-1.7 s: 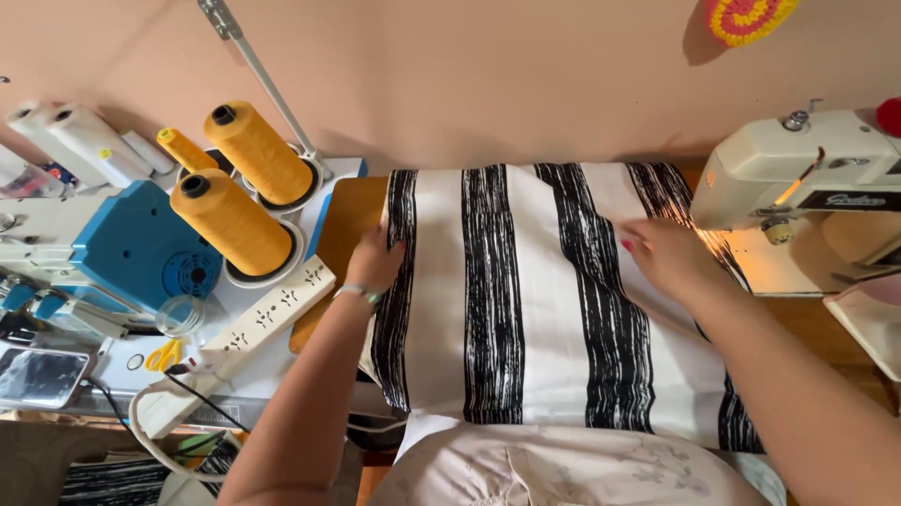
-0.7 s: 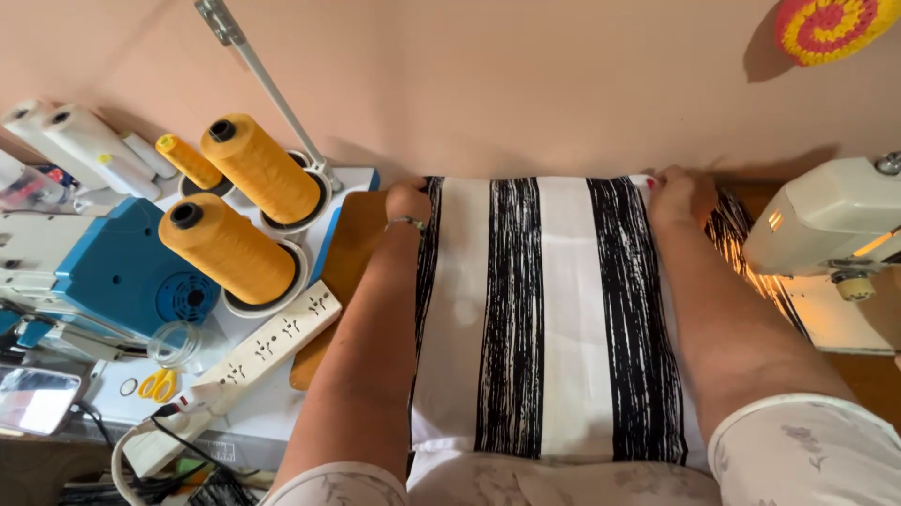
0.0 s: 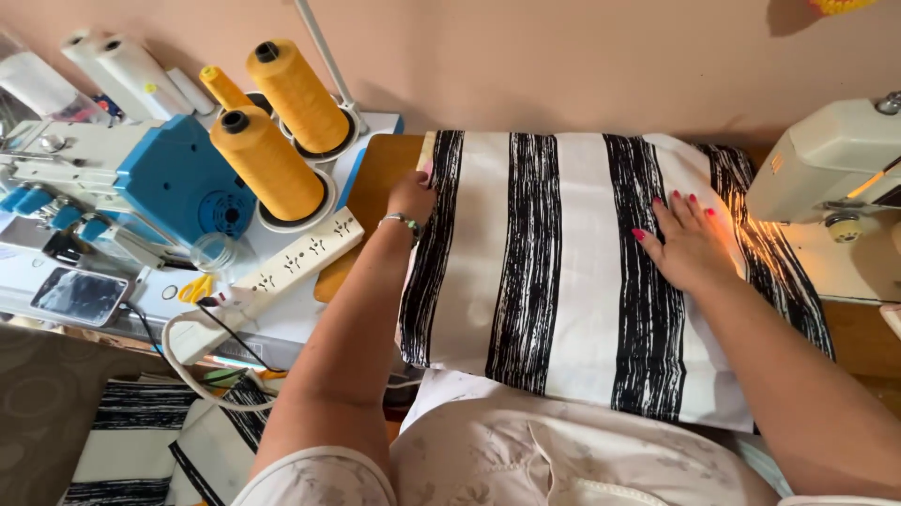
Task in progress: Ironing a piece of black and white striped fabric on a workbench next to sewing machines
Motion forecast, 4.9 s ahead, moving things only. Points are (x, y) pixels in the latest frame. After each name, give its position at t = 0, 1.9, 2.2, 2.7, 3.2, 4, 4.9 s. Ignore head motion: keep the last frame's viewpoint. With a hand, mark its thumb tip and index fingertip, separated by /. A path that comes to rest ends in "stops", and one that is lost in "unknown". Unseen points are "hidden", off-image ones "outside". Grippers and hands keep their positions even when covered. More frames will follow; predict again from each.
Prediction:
black and white striped fabric: (591, 270) (596, 288) (589, 286) (562, 273) (559, 268) (592, 271) (568, 251)
white and lilac iron: (893, 320) (791, 337) (599, 224) (490, 155) (477, 179) (456, 308) (487, 153)
left hand: (433, 188)/(427, 174) (427, 279)/(410, 251) (425, 280)/(409, 252) (418, 277)/(403, 248) (410, 296)/(395, 260) (417, 346)/(398, 350) (420, 340)/(415, 364)
right hand: (638, 229)/(657, 202) (754, 311)/(789, 280) (564, 203)/(596, 187) (446, 133)/(483, 116) (434, 163)/(471, 149) (427, 301)/(456, 276) (449, 128)/(487, 115)

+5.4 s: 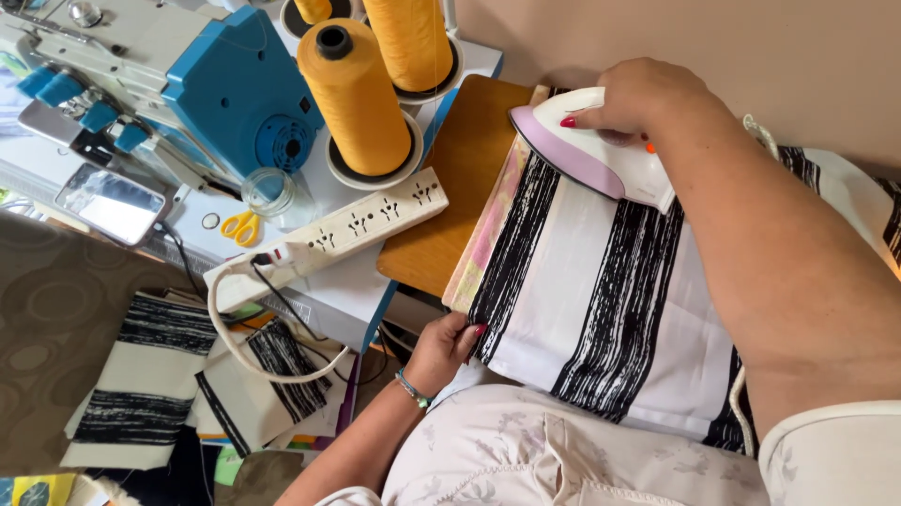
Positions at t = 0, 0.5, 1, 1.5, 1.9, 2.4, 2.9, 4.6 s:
white and lilac iron: (594, 150) (583, 182) (579, 179) (580, 178) (578, 177) (579, 178) (579, 175) (549, 264)
left hand: (478, 327)/(461, 344) (477, 333)/(453, 348) (477, 335)/(453, 349) (471, 344)/(452, 344) (386, 317)/(361, 291) (397, 308)/(360, 276) (400, 303)/(352, 262) unknown
right hand: (565, 125)/(621, 134) (561, 155)/(600, 159) (551, 155)/(598, 151) (556, 153)/(597, 148) (552, 150)/(604, 148) (548, 152)/(604, 148) (557, 151)/(602, 145) (520, 251)/(556, 226)

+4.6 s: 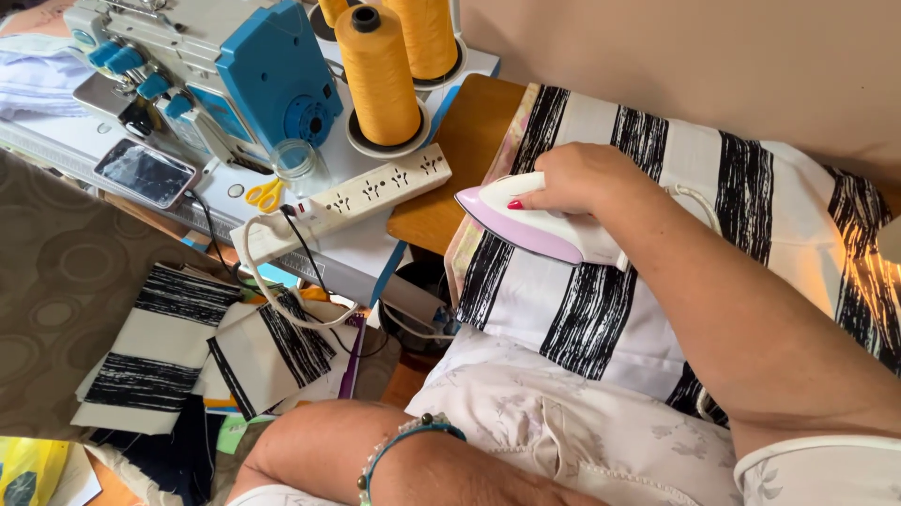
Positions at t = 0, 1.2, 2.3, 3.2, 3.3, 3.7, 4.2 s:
white and lilac iron: (538, 222) (529, 249) (526, 244) (535, 238) (535, 239) (533, 238) (528, 242)
left hand: outside (375, 241)/(395, 276) (382, 219)/(403, 257) unknown
right hand: (513, 207)/(544, 192) (512, 246)/(544, 223) (509, 239)/(539, 222) (519, 234)/(550, 212) (519, 234)/(549, 213) stops

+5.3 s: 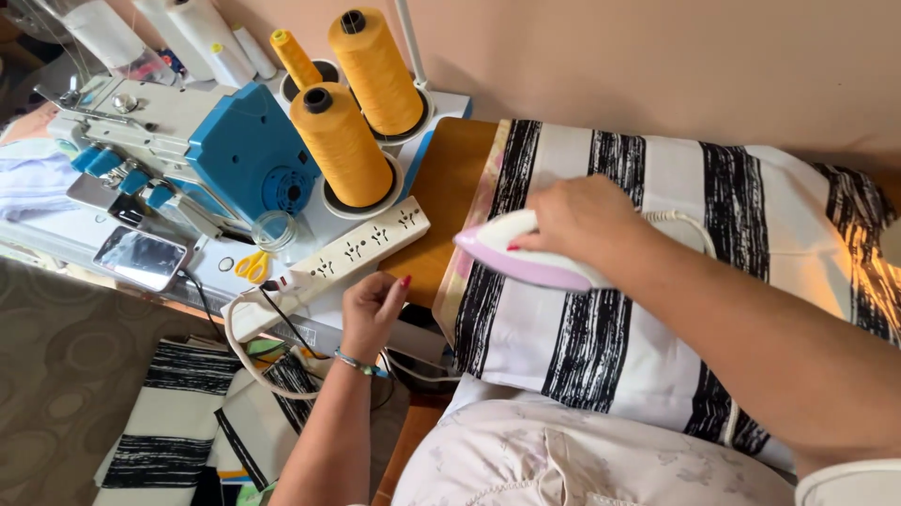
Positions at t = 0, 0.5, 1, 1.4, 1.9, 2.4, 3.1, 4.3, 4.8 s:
white and lilac iron: (535, 253) (522, 189) (631, 147) (655, 197) (645, 346) (695, 257) (707, 164) (698, 233) (619, 172)
left hand: (407, 279)/(405, 295) (472, 319)/(433, 292) (472, 322)/(434, 299) (474, 324)/(434, 304) (475, 328)/(435, 303) (478, 329)/(439, 308) (480, 328)/(438, 309) (478, 331)/(438, 307) (470, 326)/(428, 306)
right hand: (512, 237)/(544, 224) (496, 177)/(530, 152) (605, 122)/(652, 112) (629, 183)/(668, 174) (642, 352)/(668, 339) (684, 245)/(729, 223) (688, 152)/(731, 133) (683, 223)/(719, 203) (597, 157)/(643, 156)

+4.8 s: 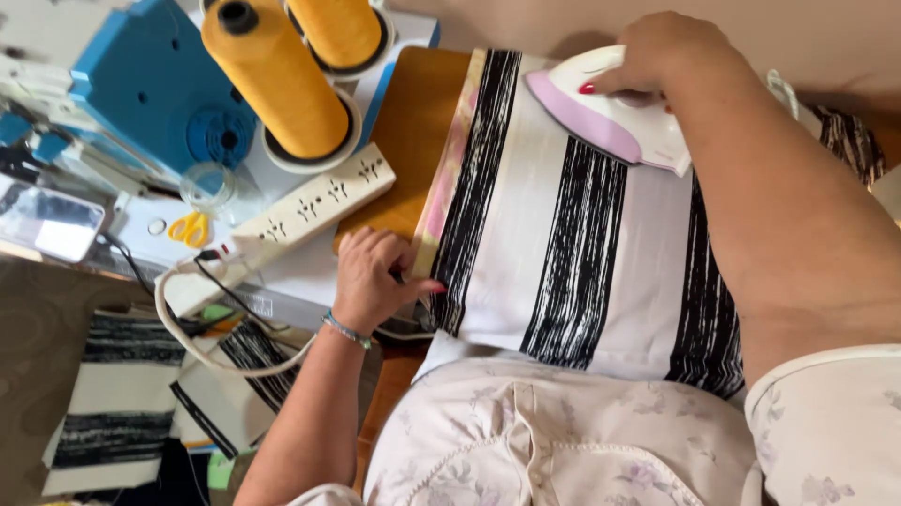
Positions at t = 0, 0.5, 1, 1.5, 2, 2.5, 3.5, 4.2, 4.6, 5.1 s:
black and white striped fabric: (648, 225) (648, 225) (648, 225) (648, 225) (648, 225) (648, 225) (641, 255) (653, 258) (707, 171) (661, 199)
white and lilac iron: (608, 112) (552, 306) (625, 141) (693, 218) (696, 322) outside outside stops
left hand: (444, 292)/(396, 270) (447, 296)/(403, 270) (452, 297)/(407, 274) (458, 296)/(409, 278) (441, 291)/(407, 275) (438, 294)/(402, 278) (454, 334)/(454, 314) (446, 328)/(450, 342) (450, 179)/(432, 204) (450, 227)/(431, 242)
right hand: (586, 94)/(639, 94) (547, 314)/(565, 290) (606, 119)/(643, 103) (674, 214)/(707, 181) (706, 354)/(725, 302) outside outside (857, 431)/(850, 450) outside (835, 339)/(830, 378)

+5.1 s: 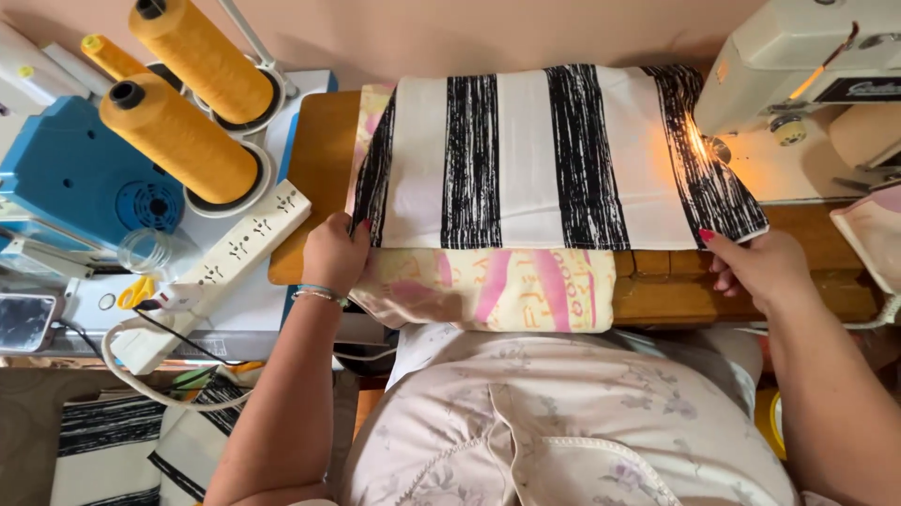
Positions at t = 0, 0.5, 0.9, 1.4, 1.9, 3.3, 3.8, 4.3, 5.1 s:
left hand: (362, 224)/(350, 242) (370, 189)/(350, 182) (372, 95)/(377, 95) (420, 55)/(427, 70) (409, 58)/outside (405, 138)/(392, 143) (358, 172)/(360, 143) (359, 214)/(352, 186) (362, 222)/(347, 192)
right hand: (703, 234)/(711, 268) (703, 235)/(715, 265) (708, 232)/(722, 271) (714, 237)/(728, 269) (713, 241)/(725, 272) (705, 226)/(716, 256) (704, 229)/(712, 253) (720, 230)/(723, 243) unknown

